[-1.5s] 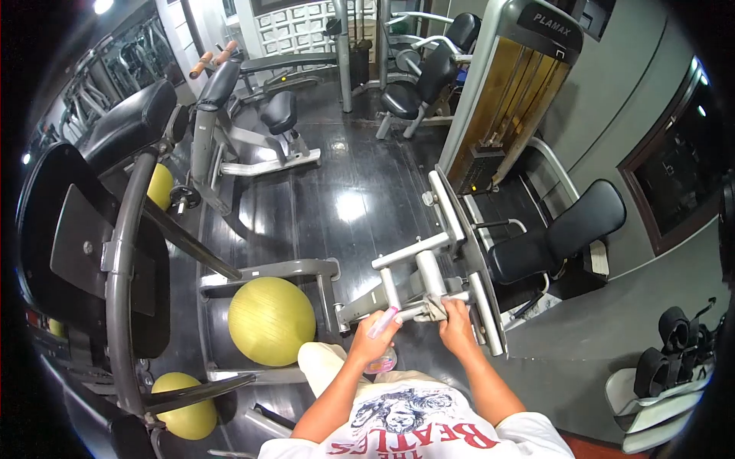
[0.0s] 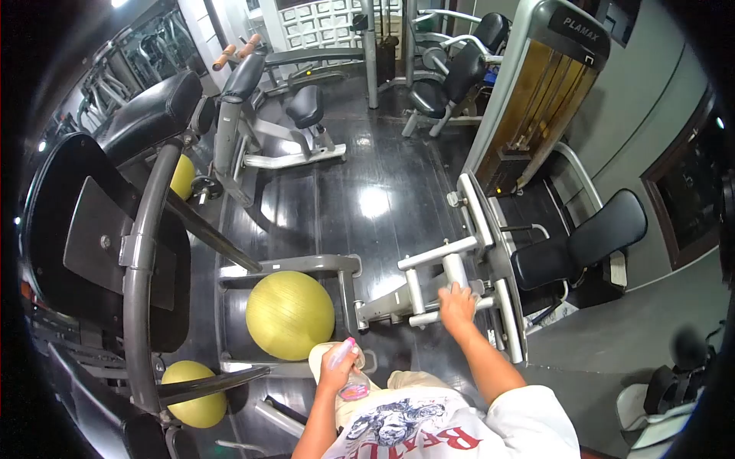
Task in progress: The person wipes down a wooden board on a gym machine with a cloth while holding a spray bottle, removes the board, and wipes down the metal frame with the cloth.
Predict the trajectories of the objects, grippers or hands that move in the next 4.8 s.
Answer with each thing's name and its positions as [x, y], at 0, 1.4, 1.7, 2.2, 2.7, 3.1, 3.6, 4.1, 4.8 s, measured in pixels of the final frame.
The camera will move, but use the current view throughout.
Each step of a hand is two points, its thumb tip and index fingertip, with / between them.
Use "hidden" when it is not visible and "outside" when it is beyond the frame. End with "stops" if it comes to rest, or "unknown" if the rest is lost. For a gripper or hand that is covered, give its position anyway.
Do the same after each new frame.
clear spray bottle with pink nozzle: [349, 373] [357, 364] [362, 373] [360, 378] [357, 378] [351, 371] [366, 362] [376, 376] [371, 334]
grey-beige cleaning cloth: [459, 298] [460, 269] [456, 266] [461, 263] [463, 293] [460, 281] [457, 266] [459, 286] [453, 280]
left hand: [356, 350]/[356, 348] [363, 342]/[363, 339] [369, 351]/[367, 346] [364, 355]/[364, 353] [359, 355]/[359, 351] [355, 352]/[355, 350] [370, 340]/[370, 338] [381, 353]/[381, 354] [384, 314]/[382, 317]
right hand: [446, 301]/[443, 294] [447, 270]/[446, 265] [445, 278]/[462, 264] [446, 259]/[449, 251] [459, 300]/[458, 292] [467, 255]/[461, 265] [454, 269]/[464, 261] [453, 290]/[452, 283] [447, 286]/[446, 281]

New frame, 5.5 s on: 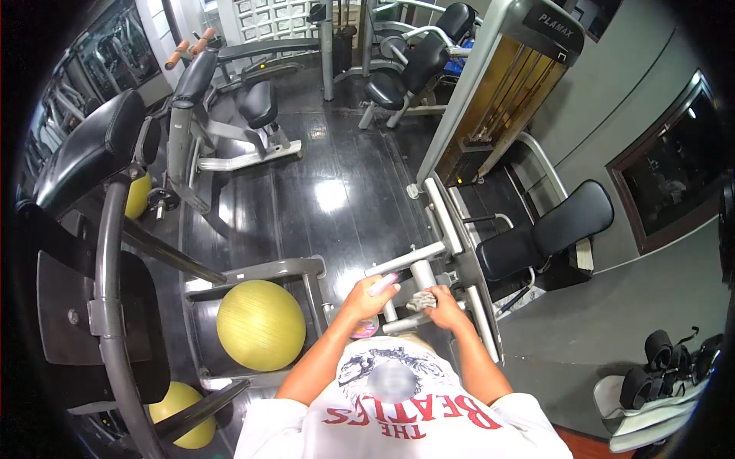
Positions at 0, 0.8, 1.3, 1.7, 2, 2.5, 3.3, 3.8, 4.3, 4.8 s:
clear spray bottle with pink nozzle: [372, 308] [348, 309] [312, 329] [304, 332] [304, 328] [294, 332] [303, 341] stops
grey-beige cleaning cloth: [423, 301] [422, 259] [383, 267] [413, 249] [408, 258] [417, 242] [413, 243] [369, 266] [394, 252] [397, 257]
left hand: [395, 288]/[387, 293] [368, 288]/[362, 293] [321, 308]/[321, 312] [310, 311]/[311, 313] [312, 307]/[311, 311] [298, 306]/[294, 310] [303, 319]/[304, 318] [292, 323]/[300, 319] [292, 323]/[296, 322] [296, 321]/[302, 321]
right hand: [425, 310]/[426, 291] [426, 270]/[424, 249] [363, 279]/[361, 275] [410, 257]/[409, 251] [392, 258]/[393, 254] [417, 245]/[418, 242] [411, 257]/[412, 248] [374, 276]/[370, 273] [373, 264]/[374, 261] [389, 265]/[391, 264]

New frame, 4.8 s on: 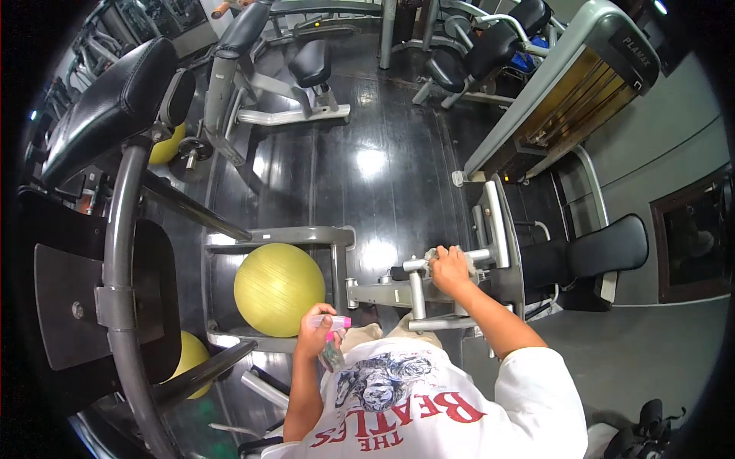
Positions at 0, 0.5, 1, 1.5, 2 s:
grey-beige cleaning cloth: [442, 258] [452, 256] [461, 253] [453, 251] [437, 250]
left hand: [328, 317]/[333, 314] [324, 329]/[324, 326] [332, 319]/[335, 315] [328, 324]/[328, 321] [333, 309]/[336, 306]
right hand: [433, 265]/[434, 263] [416, 249]/[417, 249] [423, 254]/[430, 253] [427, 253]/[426, 249] [424, 253]/[434, 252]

